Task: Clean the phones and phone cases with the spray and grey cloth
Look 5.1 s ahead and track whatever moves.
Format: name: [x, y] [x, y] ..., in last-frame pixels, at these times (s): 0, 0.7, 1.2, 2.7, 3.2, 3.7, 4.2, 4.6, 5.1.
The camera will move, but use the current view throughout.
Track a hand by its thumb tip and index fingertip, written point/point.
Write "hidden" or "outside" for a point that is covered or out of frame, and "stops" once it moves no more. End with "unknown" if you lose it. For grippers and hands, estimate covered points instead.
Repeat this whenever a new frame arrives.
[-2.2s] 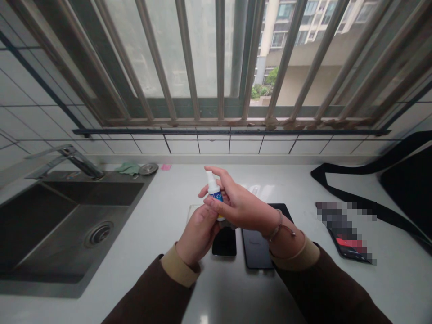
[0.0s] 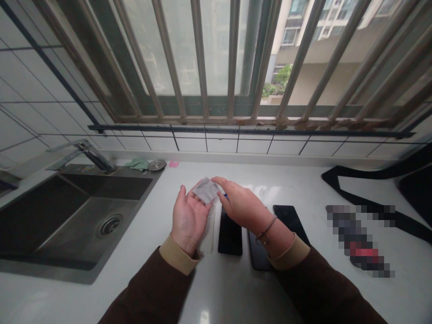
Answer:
small white spray bottle: [223, 194] [240, 184] [238, 185] [237, 186] [234, 185] stops
small clear bottle cap: [262, 192] [262, 192] [262, 192] [238, 175] [235, 176] stops
grey cloth: [205, 190] [213, 198] [214, 199] [216, 201] [218, 203] [218, 201] [239, 213] [247, 214] [237, 236]
clear phone case: [208, 236] [208, 236] [208, 236] [208, 236] [208, 236] [208, 236] [208, 236] [204, 226] [225, 215]
left hand: [185, 185]/[203, 180] [205, 193]/[211, 188] [206, 192]/[212, 188] [209, 194]/[215, 189] [212, 194]/[218, 190] [208, 192]/[218, 188] [230, 196]/[238, 197] [197, 211]/[193, 214] [220, 198]/[216, 193]
right hand: [219, 194]/[211, 181] [235, 188]/[235, 181] [265, 158]/[261, 155] [237, 182]/[235, 179] [234, 183]/[230, 172] [238, 173]/[232, 169] [250, 203]/[240, 204] [255, 201]/[248, 206] [243, 218]/[238, 230]

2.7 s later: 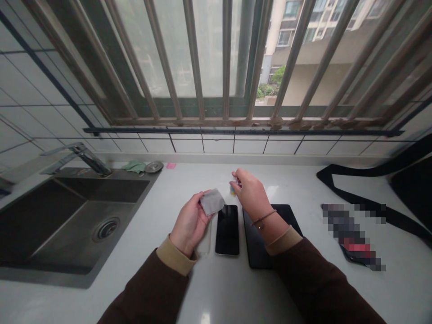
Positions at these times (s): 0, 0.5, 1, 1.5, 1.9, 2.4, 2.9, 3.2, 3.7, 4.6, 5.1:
grey cloth: [213, 202] [215, 203] [214, 202] [235, 213] [243, 213] [232, 236] [236, 236] [246, 215] [237, 202] [217, 241] [250, 204]
clear phone case: [205, 241] [205, 241] [205, 241] [205, 241] [201, 226] [222, 216] [229, 220] [224, 227] [241, 245] [220, 215] [235, 228]
left hand: [205, 194]/[211, 190] [208, 194]/[215, 191] [205, 192]/[214, 188] [225, 196]/[234, 197] [194, 212]/[190, 215] [216, 198]/[212, 194] [224, 204]/[229, 211] [223, 202]/[233, 203] [234, 210]/[240, 201] [212, 198]/[216, 195] [227, 204]/[237, 204]
right hand: [233, 182]/[231, 179] [231, 183]/[226, 172] [233, 174]/[228, 170] [245, 203]/[236, 204] [251, 201]/[244, 206] [238, 218]/[234, 229] [241, 215]/[234, 223] [253, 201]/[247, 207] [238, 220]/[229, 207] [225, 247]/[218, 251] [253, 207]/[246, 199]

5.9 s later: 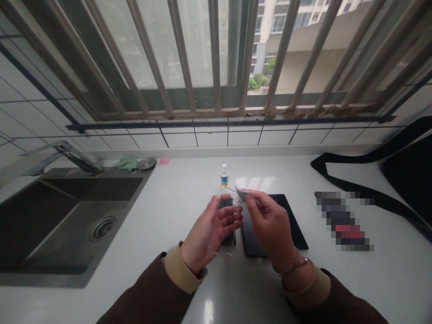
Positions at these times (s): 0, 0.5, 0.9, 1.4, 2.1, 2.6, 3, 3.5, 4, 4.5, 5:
grey cloth: [242, 193] [208, 236] [213, 238] [235, 199] [217, 237] [240, 190] [216, 236] [256, 190] [239, 202] [236, 200] [220, 218]
clear phone case: [225, 221] [212, 211] [213, 210] [226, 222] [213, 210] [224, 218] [214, 209] [223, 221] [220, 226] [220, 225] [206, 214]
left hand: [218, 196]/[231, 197] [201, 191]/[210, 190] [205, 191]/[213, 190] [220, 196]/[229, 196] [207, 191]/[209, 190] [214, 194]/[223, 195] [204, 190]/[210, 190] [216, 195]/[226, 198] [220, 198]/[232, 204] [212, 197]/[225, 199] [190, 188]/[203, 188]
right hand: [246, 199]/[241, 193] [216, 246]/[208, 244] [219, 238]/[216, 244] [244, 205]/[232, 196] [222, 239]/[216, 243] [248, 201]/[240, 194] [222, 236]/[215, 241] [265, 188]/[260, 188] [247, 198]/[244, 201] [241, 201]/[234, 195] [226, 214]/[218, 211]

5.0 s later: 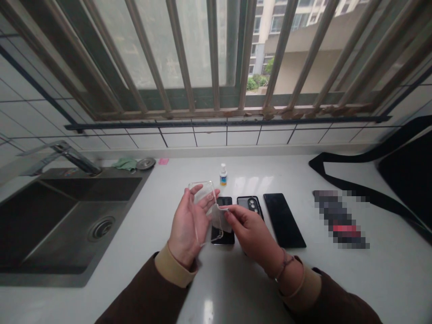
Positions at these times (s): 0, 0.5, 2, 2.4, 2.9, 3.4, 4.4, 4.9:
grey cloth: [219, 217] [218, 231] [226, 200] [218, 218] [237, 187] [209, 228] [204, 246] [221, 208]
clear phone case: [205, 213] [199, 204] [223, 229] [207, 221] [218, 230] [200, 215] [205, 221] [223, 254]
left hand: [189, 188]/[202, 188] [215, 213]/[189, 191] [215, 196]/[219, 196] [182, 187]/[194, 188] [198, 193]/[217, 193] [180, 190]/[198, 188] [188, 192]/[205, 192] [217, 200]/[237, 205]
right hand: [224, 213]/[216, 211] [217, 220]/[212, 226] [236, 208]/[225, 199] [225, 220]/[215, 218] [242, 205]/[233, 192] [219, 248]/[207, 245] [216, 258]/[202, 264] [232, 219]/[217, 208]

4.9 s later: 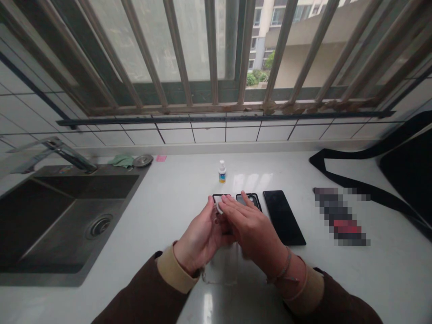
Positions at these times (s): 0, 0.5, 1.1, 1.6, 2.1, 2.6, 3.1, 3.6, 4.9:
grey cloth: [219, 206] [200, 244] [199, 243] [202, 219] [228, 211] [214, 235] [205, 291] [215, 296] [224, 276]
clear phone case: [221, 252] [196, 217] [194, 217] [186, 209] [187, 201] [187, 197] [194, 195] hidden [185, 210]
black phone with light edges: [221, 198] [221, 198] [221, 198] [221, 198] [221, 198] [221, 198] [221, 198] [221, 198] [216, 218]
left hand: [216, 198]/[236, 202] [177, 188]/[195, 186] [167, 189]/[183, 186] [136, 197]/[166, 184] [145, 185]/[160, 183] [186, 184]/[164, 176] [202, 191]/[189, 189] [218, 188]/[211, 190] [200, 182]/[221, 195]
right hand: [230, 217]/[216, 205] [215, 257]/[199, 264] [215, 250]/[199, 251] [219, 227]/[206, 219] [237, 203]/[228, 204] [217, 223]/[209, 230] [207, 284]/[197, 288] [212, 286]/[207, 295] [226, 241]/[218, 253]

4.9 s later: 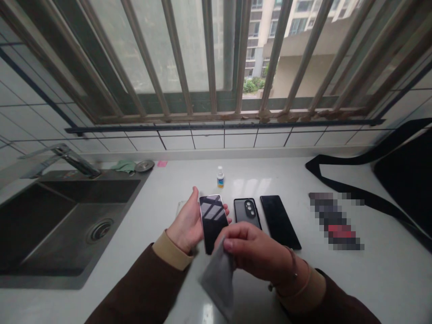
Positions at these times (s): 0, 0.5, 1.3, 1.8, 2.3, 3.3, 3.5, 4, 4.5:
grey cloth: [219, 276] [217, 206] [220, 206] [197, 242] [237, 189] [224, 203] [210, 225] [225, 202] [209, 265]
black phone with light edges: [214, 222] [222, 239] [221, 241] [206, 216] [218, 226] [215, 230] [206, 214] [215, 231] [195, 204]
left hand: [199, 187]/[220, 199] [211, 195]/[228, 203] [217, 201]/[237, 199] [199, 195]/[217, 196] [215, 200]/[234, 203] [215, 199]/[232, 198] [203, 196]/[221, 197] [216, 201]/[232, 200] [181, 186]/[201, 182]
right hand: [221, 243]/[215, 255] [223, 225]/[207, 220] [226, 220]/[214, 212] [212, 259]/[196, 260] [243, 203]/[234, 191] [233, 216]/[217, 211] [223, 237]/[207, 239] [236, 212]/[221, 205] [214, 256]/[201, 260]

